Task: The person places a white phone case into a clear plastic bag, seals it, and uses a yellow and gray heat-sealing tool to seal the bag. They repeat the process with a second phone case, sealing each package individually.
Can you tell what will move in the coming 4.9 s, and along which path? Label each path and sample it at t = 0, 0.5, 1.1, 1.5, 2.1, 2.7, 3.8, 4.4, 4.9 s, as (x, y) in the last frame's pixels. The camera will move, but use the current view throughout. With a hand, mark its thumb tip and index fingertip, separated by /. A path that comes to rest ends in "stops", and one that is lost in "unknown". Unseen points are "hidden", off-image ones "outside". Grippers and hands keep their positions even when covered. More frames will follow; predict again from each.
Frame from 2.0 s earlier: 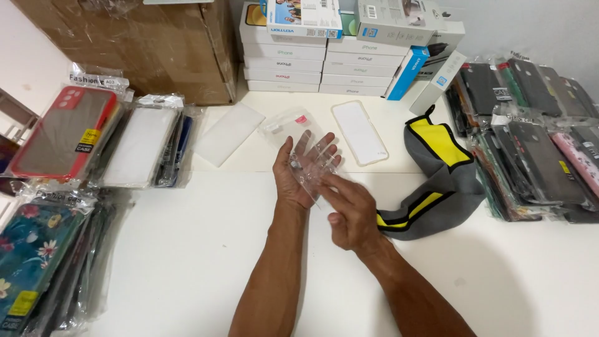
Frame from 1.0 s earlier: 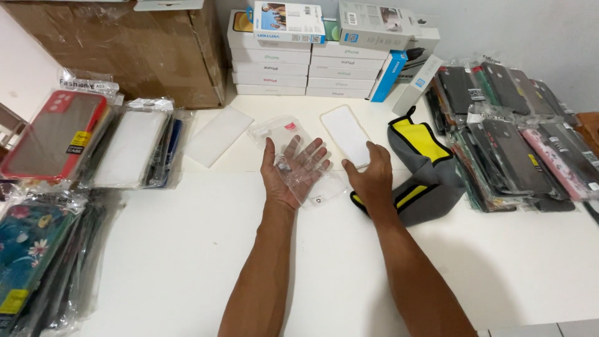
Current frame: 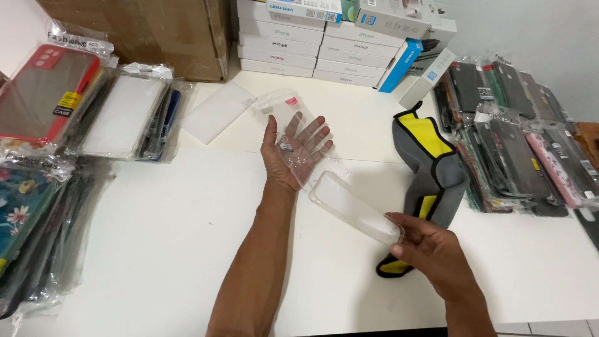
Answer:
clear plastic bag: (295, 138) (301, 134) (299, 127) (305, 124) (316, 109) (315, 119) (308, 118) (307, 118) (309, 112)
clear phone case with white and yellow insert: (356, 208) (342, 194) (322, 174) (324, 189) (338, 180) (328, 185) (334, 187) (335, 185) (338, 182)
left hand: (273, 115)/(301, 116) (278, 117)/(305, 118) (275, 118)/(305, 115) (294, 124)/(314, 117) (286, 121)/(315, 116) (297, 127)/(313, 118) (304, 145)/(311, 114) (292, 127)/(310, 121) (299, 133)/(305, 120)
right hand: (393, 249)/(390, 216) (359, 231)/(373, 206) (328, 215)/(350, 194) (344, 214)/(353, 188) (356, 203)/(365, 181) (346, 193)/(345, 186) (353, 194)/(347, 185) (354, 194)/(349, 183) (361, 191)/(357, 179)

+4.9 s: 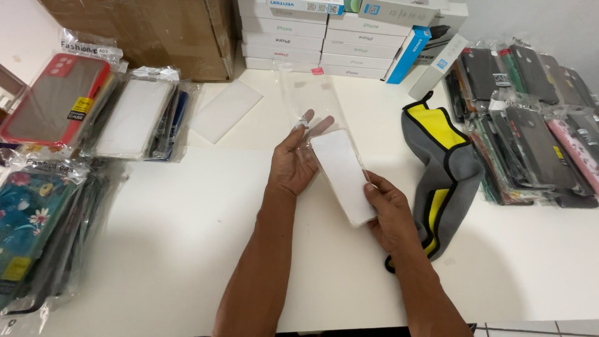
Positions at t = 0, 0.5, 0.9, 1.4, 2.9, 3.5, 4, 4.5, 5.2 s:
clear plastic bag: (314, 108) (329, 111) (326, 114) (339, 113) (320, 125) (347, 134) (348, 134) (355, 128) (358, 131)
clear phone case with white and yellow insert: (344, 177) (351, 174) (357, 171) (352, 174) (333, 156) (351, 142) (350, 139) (354, 129) (359, 129)
left hand: (303, 129)/(310, 116) (323, 157)/(319, 119) (322, 163)/(315, 118) (326, 158)/(321, 121) (296, 127)/(309, 119) (333, 140)/(347, 138) (365, 161)/(358, 139) (350, 158)/(324, 128) (349, 155)/(350, 146)
right hand: (368, 185)/(364, 173) (373, 183)/(370, 173) (379, 184)/(374, 174) (374, 185)/(371, 172) (350, 200)/(362, 170) (360, 177)/(395, 155) (366, 173)/(377, 165) (387, 172)/(385, 166) (378, 172)/(387, 161)

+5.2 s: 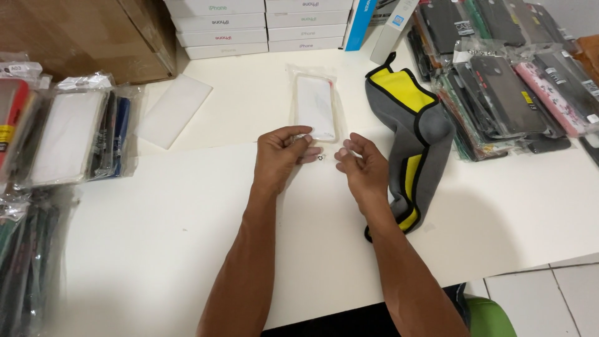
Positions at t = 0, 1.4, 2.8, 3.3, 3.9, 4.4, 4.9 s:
clear plastic bag: (315, 110) (300, 105) (300, 96) (283, 107) stops
clear phone case with white and yellow insert: (315, 109) (300, 103) (301, 97) (284, 110) stops
left hand: (310, 138)/(310, 128) (294, 135)/(297, 126) (286, 134)/(292, 122) (280, 145)/(280, 147) (279, 142)/(276, 144) (278, 135)/(277, 144) (278, 133)/(277, 140)
right hand: (343, 151)/(352, 137) (331, 154)/(343, 119) (323, 123)/(315, 116) (308, 140)/(301, 134) (310, 140)/(307, 136) (313, 132)/(306, 136) (314, 136)/(309, 135)

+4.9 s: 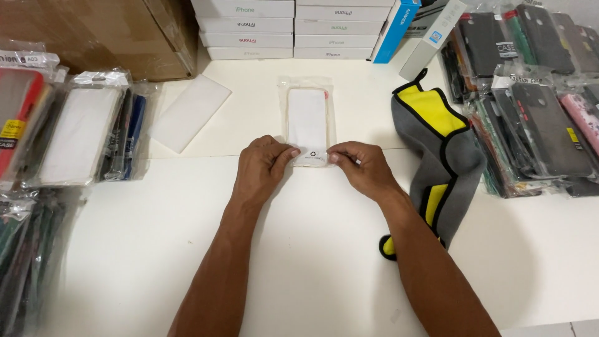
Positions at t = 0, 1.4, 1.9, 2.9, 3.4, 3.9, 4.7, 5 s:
clear plastic bag: (307, 122) (306, 121) (306, 121) (303, 120) (298, 120) (292, 114) stops
clear phone case with white and yellow insert: (307, 125) (307, 123) (306, 124) (304, 124) (300, 123) stops
left hand: (296, 149)/(295, 155) (293, 148)/(293, 148) (293, 149)/(293, 148) (295, 151)/(290, 146) (294, 149)/(289, 145) (316, 162)/(312, 147) (334, 176)/(309, 151) (333, 179)/(309, 154)
right hand: (333, 154)/(328, 152) (337, 145)/(336, 146) (335, 146)/(334, 148) (334, 146)/(329, 153) (314, 168)/(313, 146) (309, 186)/(314, 152) (312, 183)/(323, 148) (315, 180)/(325, 145)

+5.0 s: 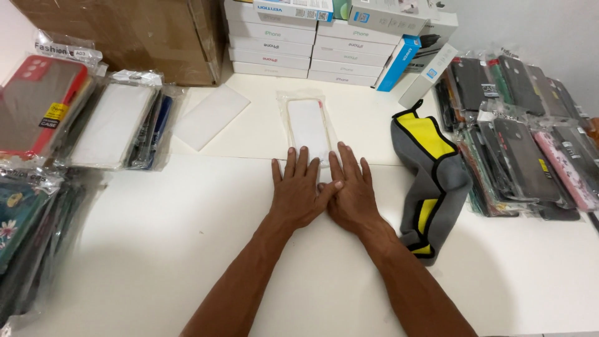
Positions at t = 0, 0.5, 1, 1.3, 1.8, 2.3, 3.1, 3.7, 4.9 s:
clear plastic bag: (307, 126) (311, 128) (314, 136) (314, 137) (311, 132) (308, 137) (301, 141) (297, 140) (296, 124)
clear phone case with white and yellow insert: (308, 130) (311, 132) (315, 139) (315, 140) (311, 135) (308, 140) (301, 143) (298, 143) (296, 126)
gray and yellow cloth: (433, 176) (433, 176) (433, 176) (427, 171) (423, 170) (417, 176) (372, 158) (373, 160) (375, 150)
left hand: (338, 183)/(316, 161) (326, 180)/(318, 164) (324, 174)/(311, 169) (317, 177)/(308, 170) (324, 177)/(307, 167) (343, 208)/(319, 174) (338, 198)/(314, 170) stops
right hand: (320, 184)/(331, 154) (320, 179)/(324, 164) (370, 155)/(371, 138) (371, 156)/(383, 142) (362, 146)/(384, 130) (355, 156)/(356, 155) (361, 119)/(354, 111) (389, 261)/(379, 245) (307, 134)/(306, 136)

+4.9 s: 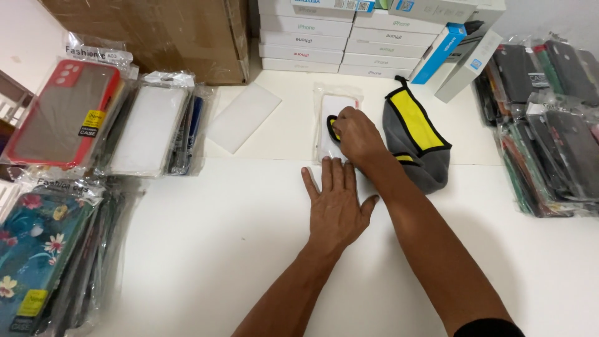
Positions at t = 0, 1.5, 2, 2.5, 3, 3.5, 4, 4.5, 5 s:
clear plastic bag: (333, 120) (345, 122) (348, 123) (353, 124) (365, 142) (375, 134) (367, 162) (378, 166) (354, 148)
clear phone case with white and yellow insert: (333, 123) (344, 125) (348, 126) (353, 126) (363, 145) (373, 136) (365, 165) (378, 170) (353, 151)
gray and yellow cloth: (412, 145) (425, 144) (421, 142) (425, 144) (461, 160) (466, 160) (466, 164) (465, 163) (461, 160)
left hand: (376, 197)/(349, 165) (375, 194)/(352, 163) (373, 194)/(354, 172) (369, 190)/(354, 171) (366, 192)/(352, 181) (364, 168)/(352, 172) (319, 178)/(330, 181) (374, 219)/(360, 192) (380, 214)/(345, 178)
right hand: (337, 129)/(335, 131) (344, 158)/(338, 162) (337, 131)/(351, 120) (353, 144)/(342, 143) (411, 151)/(403, 146) (412, 150)/(404, 144) (411, 151)/(405, 146) (408, 149)/(402, 143) (406, 151)/(402, 144)

